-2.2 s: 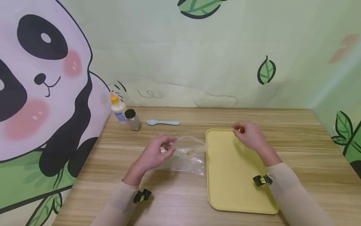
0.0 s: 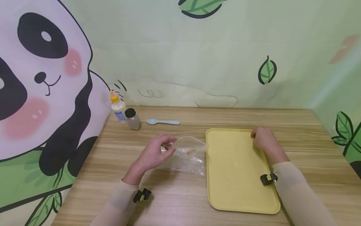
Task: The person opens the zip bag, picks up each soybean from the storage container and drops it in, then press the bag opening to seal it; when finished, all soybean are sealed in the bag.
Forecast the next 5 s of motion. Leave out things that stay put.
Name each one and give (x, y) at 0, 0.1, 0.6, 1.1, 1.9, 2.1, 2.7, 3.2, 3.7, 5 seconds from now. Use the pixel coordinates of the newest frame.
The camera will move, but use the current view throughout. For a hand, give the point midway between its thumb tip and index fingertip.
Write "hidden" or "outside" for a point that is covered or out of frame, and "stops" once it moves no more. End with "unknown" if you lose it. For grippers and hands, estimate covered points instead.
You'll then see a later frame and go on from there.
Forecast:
soybean: hidden hidden hidden hidden (244, 134) (242, 133) (233, 129) (218, 130) (206, 135) hidden
right hand: (246, 136) (246, 136) (246, 136) (245, 135) (238, 132) (236, 131) (227, 129) (214, 130) (202, 134) (190, 139)

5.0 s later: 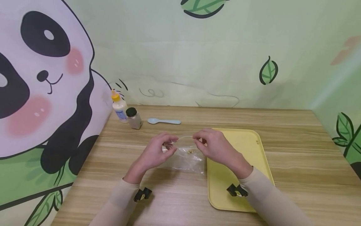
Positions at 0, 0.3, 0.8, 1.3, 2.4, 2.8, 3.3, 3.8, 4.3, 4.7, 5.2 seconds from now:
right hand: (191, 138) (197, 136) (208, 132) (219, 131) (241, 132) (247, 135) (249, 137) (248, 140) stops

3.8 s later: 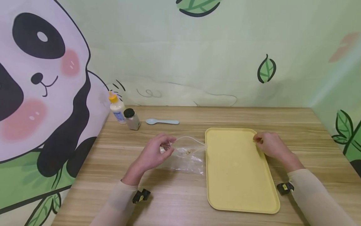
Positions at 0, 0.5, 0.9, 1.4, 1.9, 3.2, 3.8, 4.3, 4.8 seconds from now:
soybean: (254, 141) (253, 141) (253, 142) (253, 142) (251, 140) (229, 132) (212, 131) (196, 137) (190, 140)
right hand: (247, 139) (247, 140) (246, 140) (246, 139) (245, 138) (223, 131) (208, 130) (193, 135) (187, 137)

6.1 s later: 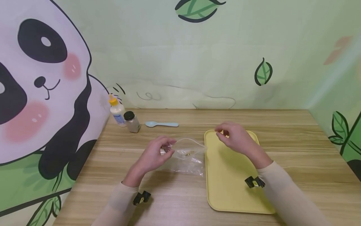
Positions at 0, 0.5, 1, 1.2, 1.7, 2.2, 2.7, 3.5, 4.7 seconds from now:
right hand: (211, 132) (221, 130) (228, 130) (230, 131) (235, 133) (240, 134) (243, 134) (246, 137) (247, 138)

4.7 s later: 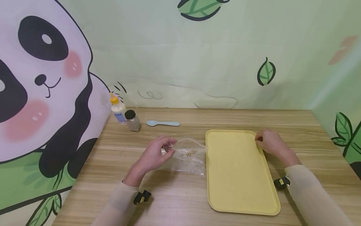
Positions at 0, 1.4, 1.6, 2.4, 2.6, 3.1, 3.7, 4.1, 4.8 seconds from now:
soybean: (256, 140) (245, 133) (241, 131) (220, 132) (216, 132) (207, 135) (199, 138) (193, 141) hidden
right hand: (249, 139) (238, 132) (235, 132) (215, 131) (211, 132) (203, 134) (195, 138) (191, 141) (194, 139)

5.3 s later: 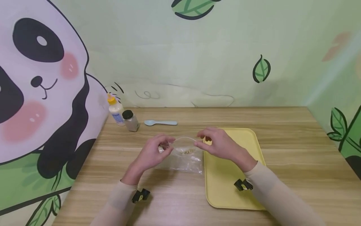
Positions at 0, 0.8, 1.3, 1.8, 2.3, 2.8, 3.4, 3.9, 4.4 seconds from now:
clear plastic zip bag: (182, 156) (177, 153) (177, 150) (180, 146) stops
left hand: (172, 142) (166, 135) (165, 131) (165, 129) (166, 132) (163, 129) (162, 124) (176, 121) (192, 124)
right hand: (193, 139) (193, 137) (195, 131) (199, 128) (202, 124) (204, 122) (202, 123) (200, 124) (197, 126)

